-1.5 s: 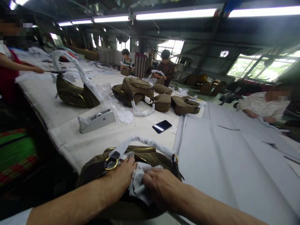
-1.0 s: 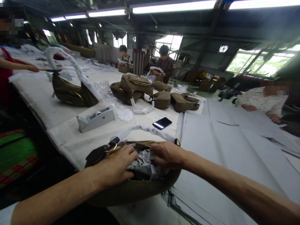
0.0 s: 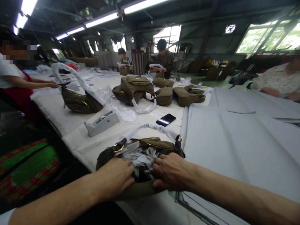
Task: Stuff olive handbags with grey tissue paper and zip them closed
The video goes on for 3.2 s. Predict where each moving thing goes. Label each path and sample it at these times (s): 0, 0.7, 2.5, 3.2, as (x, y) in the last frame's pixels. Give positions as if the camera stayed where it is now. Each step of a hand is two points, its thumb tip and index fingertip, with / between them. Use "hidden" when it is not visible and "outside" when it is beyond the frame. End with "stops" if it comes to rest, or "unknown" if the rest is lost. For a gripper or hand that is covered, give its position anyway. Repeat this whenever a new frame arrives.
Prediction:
olive handbag with wrapped strap: (141, 172) (135, 181) hidden (139, 148)
crumpled grey tissue wad: (141, 162) (134, 169) (137, 146) (137, 146)
large grey tissue paper sheet: (239, 150) (239, 150) (239, 150) (285, 181)
left hand: (134, 176)/(131, 174) (118, 198)/(115, 187) unknown
right hand: (154, 187)/(158, 173) (152, 203)/(143, 187) (210, 155)/(206, 147) (206, 177)/(203, 179)

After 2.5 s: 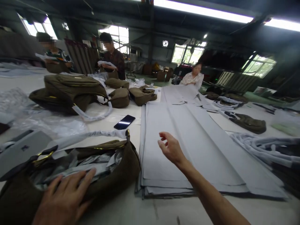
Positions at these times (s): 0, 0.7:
right hand: (159, 144)/(157, 137) (163, 162)/(161, 165)

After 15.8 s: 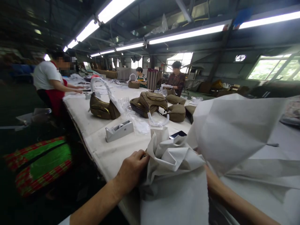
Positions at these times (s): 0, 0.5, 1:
olive handbag with wrapped strap: (142, 178) (133, 169) (137, 174)
left hand: (144, 164)/(150, 162) (138, 147)/(135, 143) (141, 151)/(143, 145)

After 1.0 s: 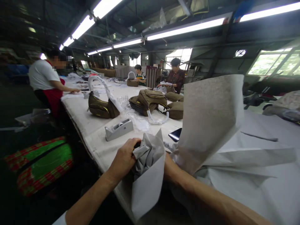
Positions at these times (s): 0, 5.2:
olive handbag with wrapped strap: (137, 172) (149, 199)
large grey tissue paper sheet: (190, 150) (185, 144)
left hand: (140, 149)/(143, 143) (146, 162)/(151, 162)

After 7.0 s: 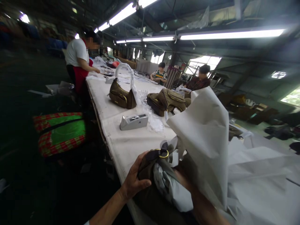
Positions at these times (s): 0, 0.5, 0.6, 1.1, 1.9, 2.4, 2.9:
olive handbag with wrapped strap: (159, 194) (168, 207) (170, 210) (168, 211) (165, 205) (174, 212) (182, 216)
large grey tissue paper sheet: (213, 159) (216, 163) (225, 161) (209, 159) (216, 160) (211, 164) (214, 162)
left hand: (148, 184)/(149, 152) (156, 174)/(160, 155) (157, 173)/(161, 155) (160, 161)/(157, 155) (154, 170)/(150, 153) (156, 174)/(158, 162) (165, 195)/(160, 197)

